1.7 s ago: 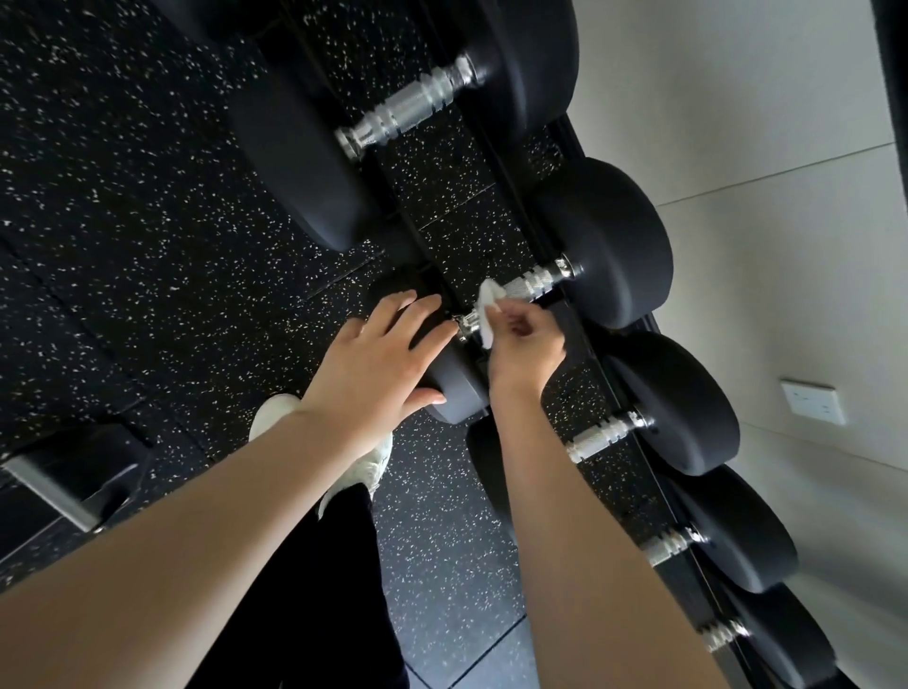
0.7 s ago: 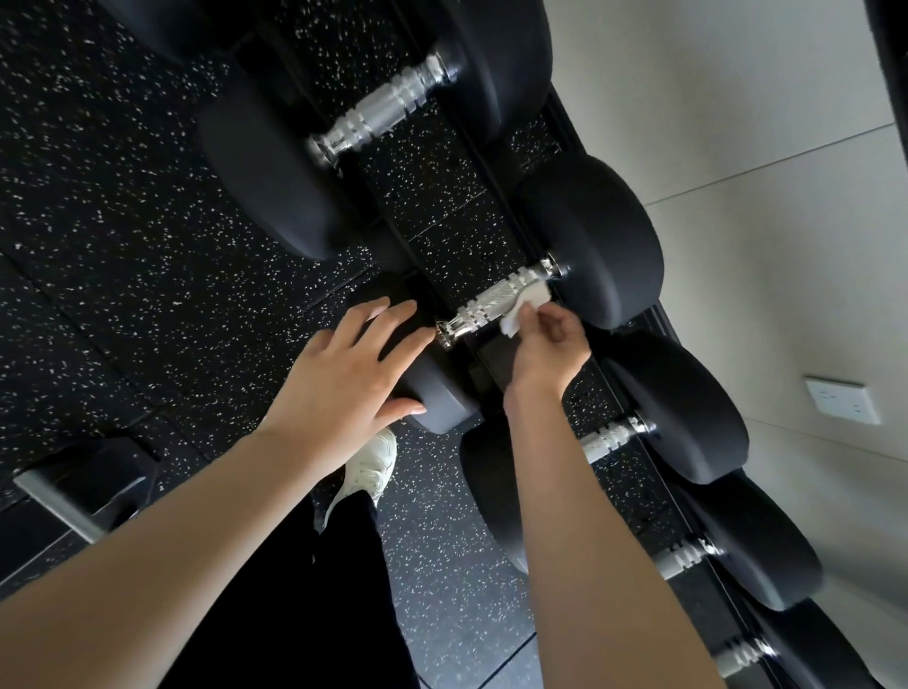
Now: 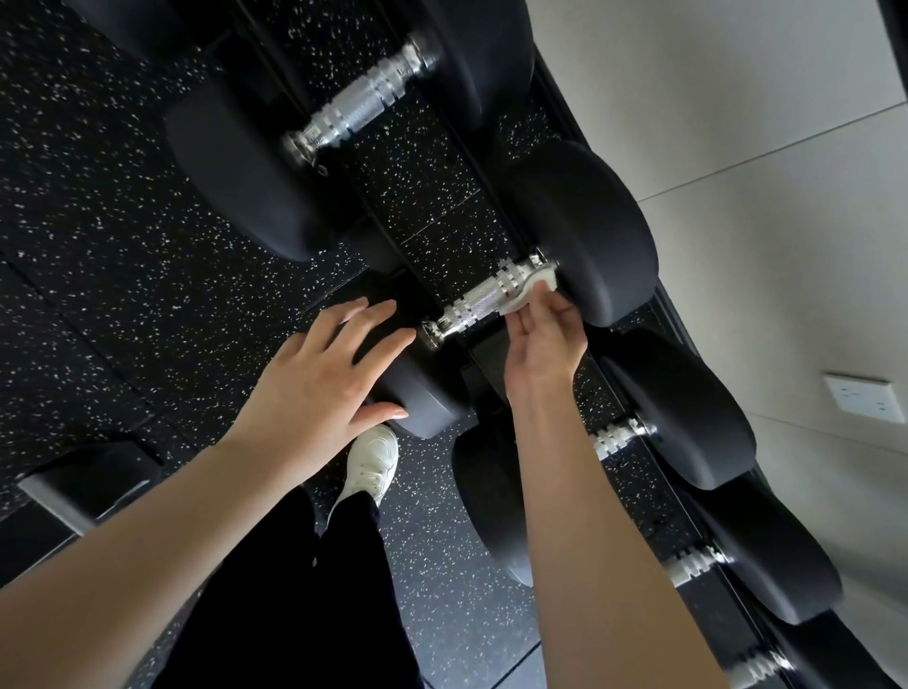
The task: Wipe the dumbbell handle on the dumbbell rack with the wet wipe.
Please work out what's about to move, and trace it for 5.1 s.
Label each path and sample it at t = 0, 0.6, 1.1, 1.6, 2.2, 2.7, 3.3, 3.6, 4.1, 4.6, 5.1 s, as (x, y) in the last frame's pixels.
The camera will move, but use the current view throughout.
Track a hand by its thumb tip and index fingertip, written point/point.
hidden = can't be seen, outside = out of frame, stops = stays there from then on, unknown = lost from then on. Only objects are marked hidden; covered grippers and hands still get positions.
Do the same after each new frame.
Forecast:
white wet wipe: (528, 288) (496, 304) (459, 337) (446, 323) (439, 316) (482, 282) (523, 268) (524, 274) (468, 257) (386, 107) (399, 46)
left hand: (398, 408)/(399, 331) (398, 407)/(399, 330) (397, 409)/(400, 330) (395, 411)/(398, 330) (395, 409)/(400, 329) (395, 406)/(400, 330) (398, 410)/(401, 331) (393, 412)/(399, 331) (353, 347)/(339, 266) (240, 225)/(234, 124) (228, 220)/(240, 123)
right hand: (531, 286)/(533, 291) (493, 312)/(502, 302) (453, 343)/(469, 337) (442, 333)/(447, 328) (422, 306)/(427, 302) (462, 272)/(468, 275) (516, 261)/(526, 270) (518, 274)/(525, 275) (461, 260)/(467, 260) (388, 124)/(392, 115) (397, 61)/(403, 58)

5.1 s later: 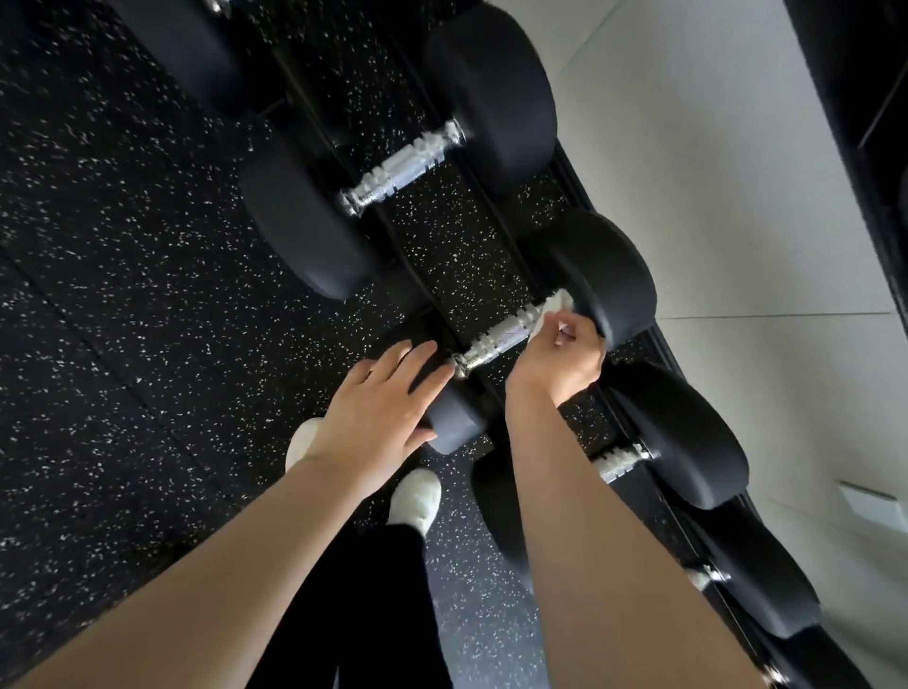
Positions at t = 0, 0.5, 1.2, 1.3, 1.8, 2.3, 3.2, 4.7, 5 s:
white wet wipe: (552, 308) (529, 306) (473, 371) (475, 371) (487, 367) (541, 330) (548, 318) (482, 366) (468, 347)
right hand: (550, 319)/(554, 316) (530, 318)/(529, 315) (477, 379)/(474, 373) (479, 384)/(474, 377) (483, 376)/(490, 366) (541, 337)/(551, 333) (538, 324)/(552, 325) (486, 359)/(486, 355) (464, 346)/(464, 343)

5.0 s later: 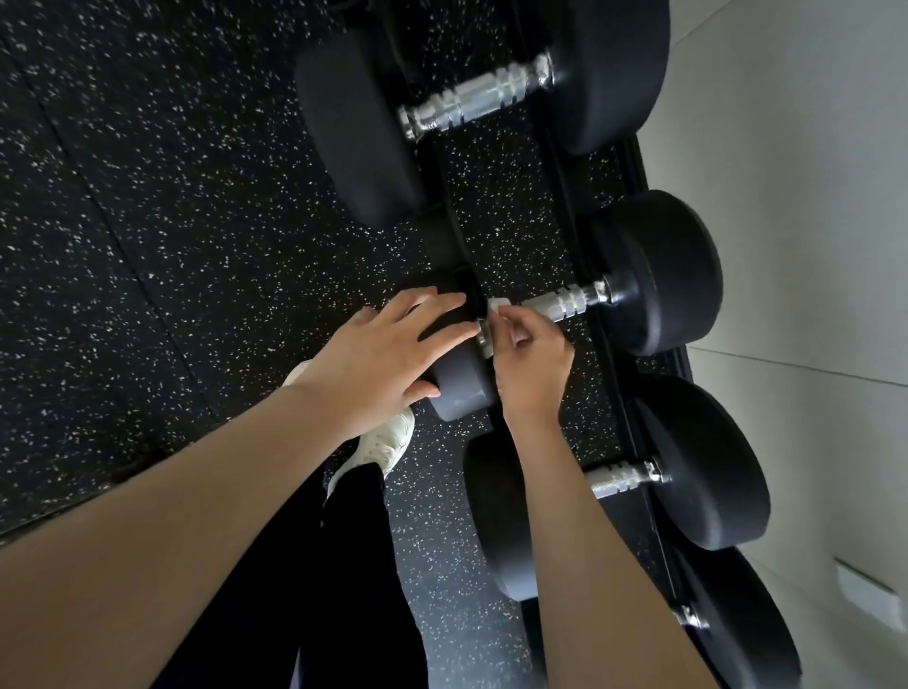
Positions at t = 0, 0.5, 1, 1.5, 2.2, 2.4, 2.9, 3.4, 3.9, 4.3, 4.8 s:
white wet wipe: (498, 314) (489, 311) (510, 302) (584, 277) (576, 312) (571, 299) (521, 187) (525, 88) (536, 89) (498, 73) (428, 123)
left hand: (423, 397)/(461, 322) (429, 393)/(464, 320) (429, 394)/(464, 320) (428, 396)/(464, 322) (426, 395)/(454, 316) (415, 366)/(438, 281) (355, 216)/(381, 125) (330, 178)/(377, 100) (336, 174)/(381, 90) stops
right hand: (494, 312)/(494, 309) (486, 299)/(487, 299) (506, 288)/(506, 295) (585, 270)/(581, 273) (582, 322)/(579, 324) (572, 311)/(573, 314) (524, 203)/(529, 196) (527, 106)/(531, 95) (544, 92)/(545, 91) (501, 87)/(500, 76) (429, 143)/(427, 129)

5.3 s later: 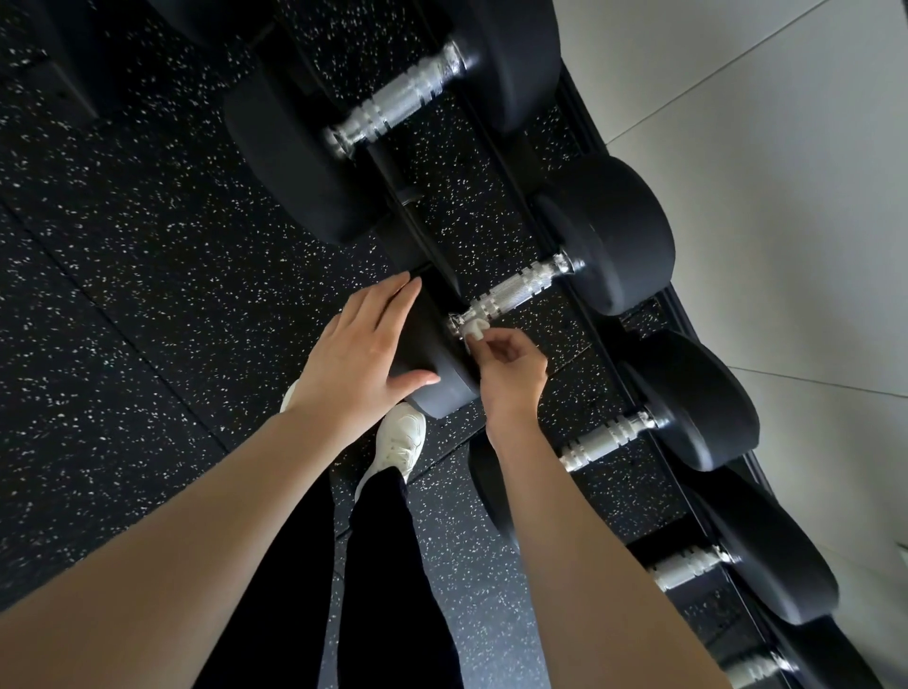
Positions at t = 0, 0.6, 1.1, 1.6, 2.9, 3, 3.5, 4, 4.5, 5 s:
white wet wipe: (475, 327) (543, 279) (548, 269) (502, 294) (479, 309) (471, 304) (468, 311) (474, 298) (534, 257) (539, 277)
right hand: (469, 336)/(477, 333) (536, 296)/(547, 291) (543, 283)/(552, 276) (503, 313)/(503, 289) (475, 310)/(476, 301) (462, 301)/(464, 289) (459, 303)/(460, 299) (462, 283)/(472, 290) (535, 246)/(543, 256) (540, 283)/(563, 274)

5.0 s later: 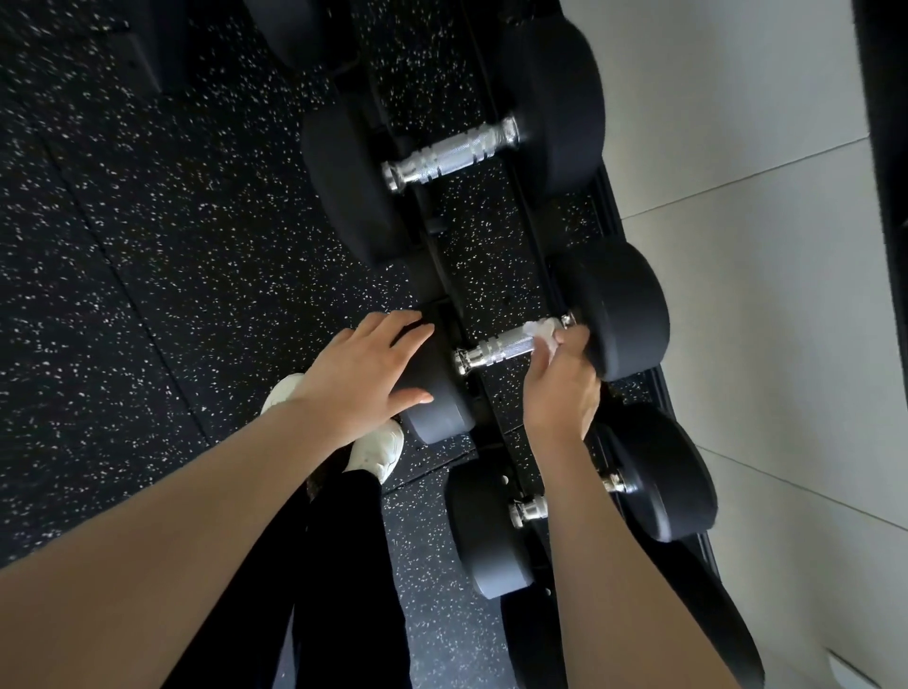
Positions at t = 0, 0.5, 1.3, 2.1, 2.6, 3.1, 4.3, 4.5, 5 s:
white wet wipe: (545, 334) (518, 292) (493, 130) (495, 130) (412, 158) (406, 189) (502, 133) (499, 137) (490, 164)
left hand: (429, 394)/(428, 320) (402, 306)/(396, 239) (347, 216)/(365, 148) (349, 204)/(368, 146) (347, 210)/(369, 146) (345, 212)/(370, 144) (346, 203)/(369, 143) stops
right hand: (545, 339)/(566, 336) (508, 292)/(518, 283) (488, 135)/(498, 124) (488, 137)/(496, 133) (412, 163)/(415, 161) (408, 204)/(409, 187) (492, 143)/(504, 143) (491, 143)/(503, 145) (469, 172)/(486, 162)

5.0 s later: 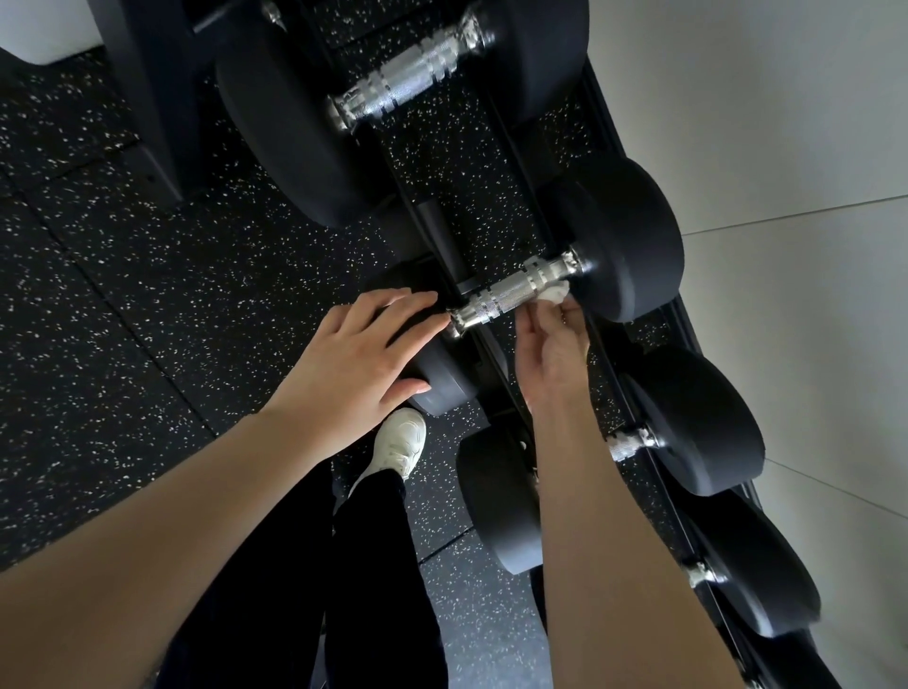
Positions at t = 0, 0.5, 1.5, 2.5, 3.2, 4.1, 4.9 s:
white wet wipe: (550, 290) (479, 320) (465, 308) (502, 267) (541, 261) (497, 188) (448, 28)
left hand: (421, 383)/(434, 316) (419, 383)/(434, 314) (419, 386)/(434, 312) (419, 386)/(434, 314) (419, 387)/(434, 314) (357, 234)/(347, 136) (285, 184)/(294, 79)
right hand: (529, 301)/(546, 286) (466, 345)/(482, 321) (457, 303)/(458, 299) (491, 261)/(503, 270) (536, 254)/(547, 253) (494, 191)/(510, 203) (462, 42)/(467, 33)

